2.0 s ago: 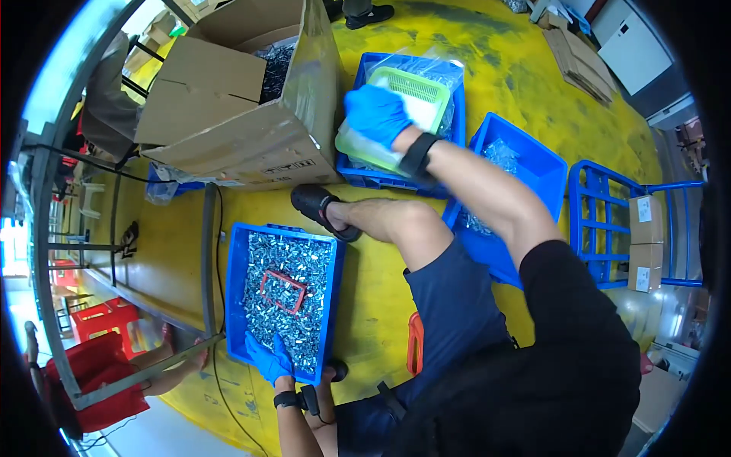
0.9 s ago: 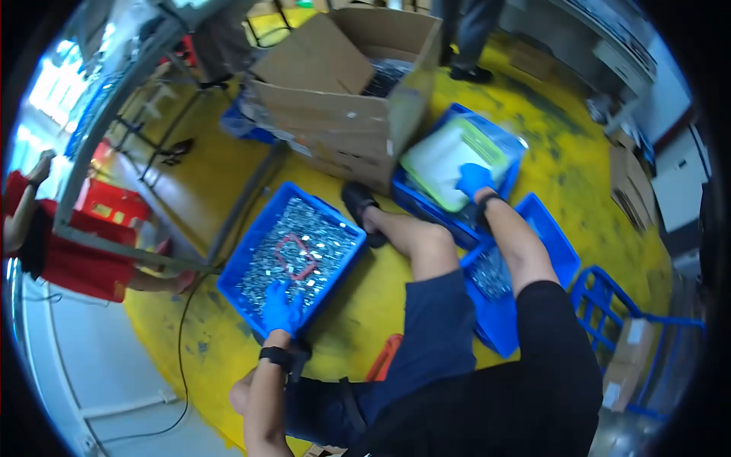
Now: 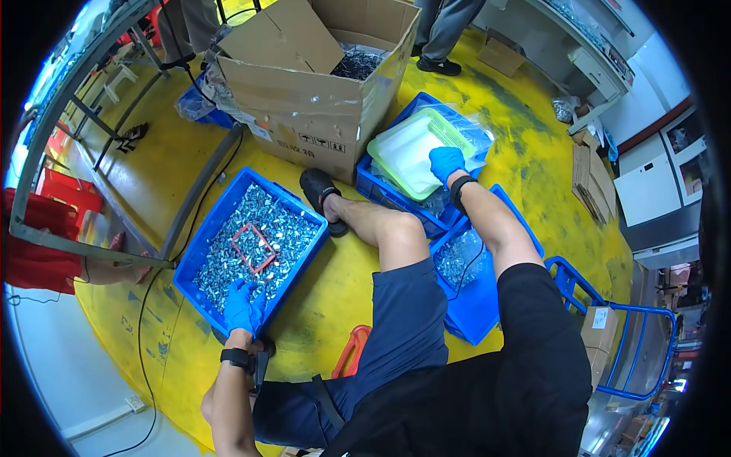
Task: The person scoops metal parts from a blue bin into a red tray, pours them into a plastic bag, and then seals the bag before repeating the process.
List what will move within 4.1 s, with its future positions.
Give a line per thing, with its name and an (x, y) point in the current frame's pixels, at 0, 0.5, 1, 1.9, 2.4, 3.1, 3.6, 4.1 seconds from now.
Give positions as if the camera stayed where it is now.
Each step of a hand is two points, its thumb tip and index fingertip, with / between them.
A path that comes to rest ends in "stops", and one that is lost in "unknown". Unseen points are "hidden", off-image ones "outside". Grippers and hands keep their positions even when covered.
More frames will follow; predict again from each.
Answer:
clear plastic bag: (413, 153) (424, 154) (223, 297) (196, 304) (224, 276) (225, 305) (230, 284) (210, 297)
left hand: (263, 295)/(253, 286) (263, 287)/(254, 279) (281, 271)/(261, 247) (174, 272)/(178, 265) (194, 295)/(184, 291) (241, 286)/(250, 289) (254, 292)/(256, 288) (267, 292)/(268, 283)
right hand: (433, 163)/(435, 162) (462, 134)/(461, 134) (320, 181)/(320, 180) (252, 279)/(248, 278) (279, 267)/(282, 267) (248, 292)/(260, 291) (276, 288)/(282, 310) (263, 268)/(255, 282)

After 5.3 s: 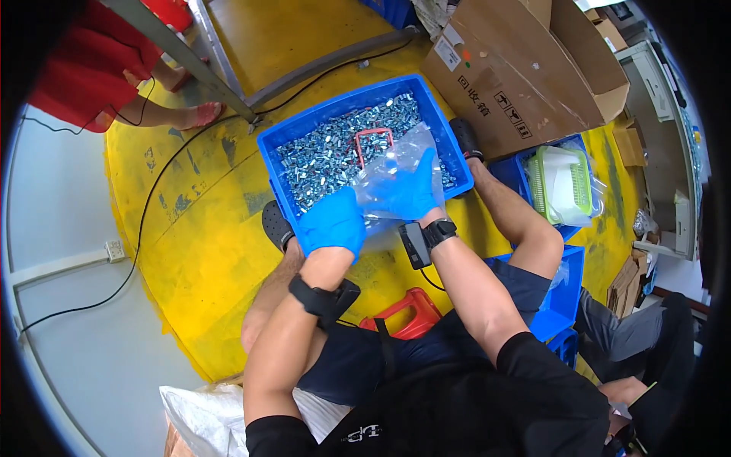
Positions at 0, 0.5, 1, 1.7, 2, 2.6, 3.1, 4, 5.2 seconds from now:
small red tray: (375, 150) (375, 150) (376, 162) (379, 157) (404, 142) (386, 180) (375, 161) (341, 151) (396, 131)
clear plastic bag: (395, 177) (336, 178) (331, 177) (333, 169) (338, 163) (348, 152) (345, 158) (317, 154) (303, 167)
left hand: (360, 208)/(352, 197) (307, 183)/(303, 162) (298, 180)/(292, 161) (300, 170)/(294, 155) (304, 165)/(296, 155) (337, 156)/(336, 148) (335, 170)/(330, 167) (303, 155)/(288, 144) (364, 210)/(338, 199)
right hand: (429, 152)/(382, 163) (341, 195)/(331, 190) (394, 156)/(387, 167) (388, 152)/(393, 160) (421, 131)/(414, 140) (390, 156)/(391, 161) (340, 141)/(361, 136) (321, 120)/(327, 120) (410, 150)/(411, 138)

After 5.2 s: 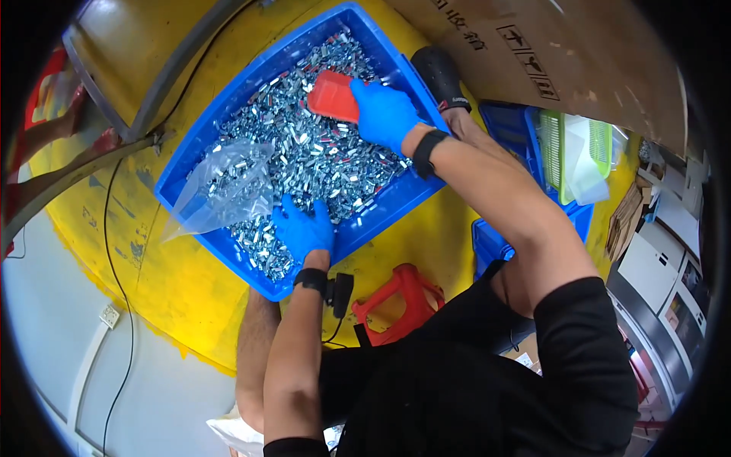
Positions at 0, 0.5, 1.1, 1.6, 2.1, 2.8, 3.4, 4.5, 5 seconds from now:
small red tray: (336, 97) (339, 147) (361, 148) (364, 139) (279, 203) (262, 190) (317, 118) (370, 127) (370, 127)
clear plastic bag: (226, 186) (226, 186) (226, 186) (239, 166) (232, 165) (251, 160) (248, 165) (249, 170) (243, 177)
left hand: (320, 205)/(285, 198) (321, 169)/(299, 165) (337, 196)/(317, 179) (250, 205)/(224, 186) (242, 210)/(239, 197) (269, 217)/(273, 212) (310, 218)/(305, 200) (246, 211)/(246, 202) (231, 202)/(217, 191)
right hand: (365, 113)/(363, 94) (346, 171)/(359, 151) (380, 145)/(376, 133) (389, 145)/(385, 144) (314, 183)/(292, 166) (220, 172)/(229, 149) (347, 110)/(343, 93) (271, 177)/(280, 147) (274, 194)/(279, 169)

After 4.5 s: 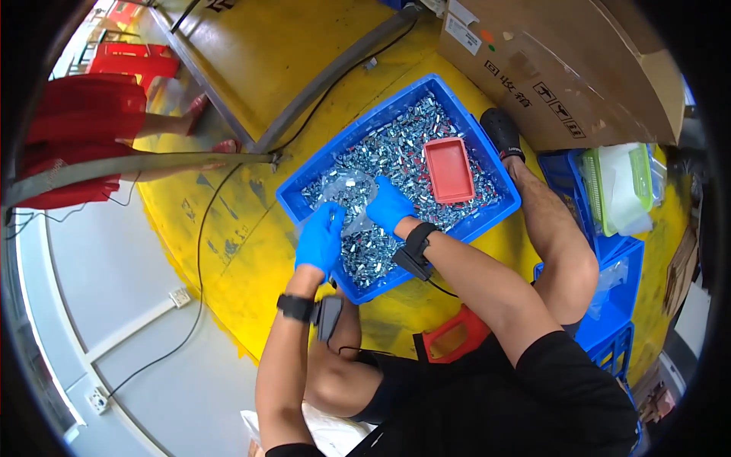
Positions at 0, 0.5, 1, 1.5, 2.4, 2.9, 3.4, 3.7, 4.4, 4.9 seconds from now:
clear plastic bag: (348, 200) (343, 203) (339, 209) (351, 193) (477, 343) (619, 369) (570, 297) (560, 287) hidden hidden
left hand: (350, 220)/(349, 215) (335, 215)/(324, 207) (312, 231)/(301, 237) (370, 226)/(367, 220) (306, 197)/(311, 193) (351, 201)/(342, 187) (364, 223)/(351, 205) (358, 251)/(344, 234) (378, 226)/(364, 217) (366, 181)/(345, 163)
right hand: (368, 204)/(377, 183) (370, 216)/(376, 198) (368, 214)/(372, 207) (357, 206)/(353, 213) (516, 313)/(505, 285) (633, 355)/(631, 346) (567, 300)/(562, 297) (562, 276)/(557, 269) (457, 121)/(446, 121) (466, 198)/(467, 190)

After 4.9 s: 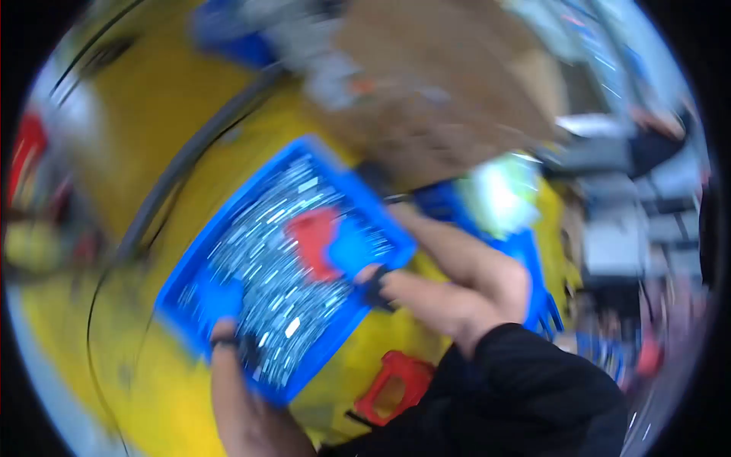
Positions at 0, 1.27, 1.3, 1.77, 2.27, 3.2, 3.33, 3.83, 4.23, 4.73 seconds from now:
small red tray: (319, 242) (256, 262) (254, 262) (269, 252) (290, 265) (301, 270) stops
left hand: (240, 276)/(213, 261) (297, 312)/(276, 298) (298, 302)/(276, 289) (261, 276)/(247, 276) (264, 312)/(253, 306) (254, 273)/(251, 273) (233, 293)/(224, 290) (262, 318)/(254, 314) (291, 319)/(277, 311) (298, 335)/(282, 330)
right hand: (345, 262)/(342, 254) (306, 255)/(308, 243) (308, 256)/(311, 244) (288, 260)/(289, 253) (310, 280)/(305, 272) (341, 326)/(343, 325) (351, 295)/(348, 301) (471, 219)/(466, 201) (459, 218)/(457, 218) (466, 221)/(464, 221)

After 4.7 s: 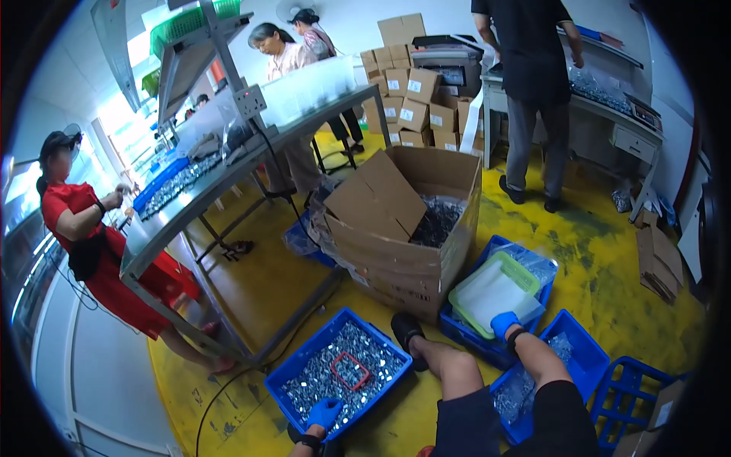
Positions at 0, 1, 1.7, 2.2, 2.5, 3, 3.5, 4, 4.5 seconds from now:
clear plastic bag: (495, 298) (355, 344) (300, 380) (302, 378) (321, 389) (340, 402) (331, 400) (356, 390) (346, 377)
left hand: (341, 403)/(337, 403) (337, 382)/(308, 350) (278, 380)/(281, 379) (261, 370)/(266, 370) (284, 373)/(277, 372) (338, 391)/(340, 398) (315, 388)/(314, 393) (338, 388)/(336, 395) (353, 394)/(351, 398)
right hand: (496, 323)/(496, 324) (365, 323)/(370, 327) (305, 352)/(310, 351) (352, 378)/(347, 381) (364, 388)/(369, 391) (336, 417)/(353, 409) (355, 395)/(362, 400) (371, 399)/(389, 409) (364, 362)/(350, 368)

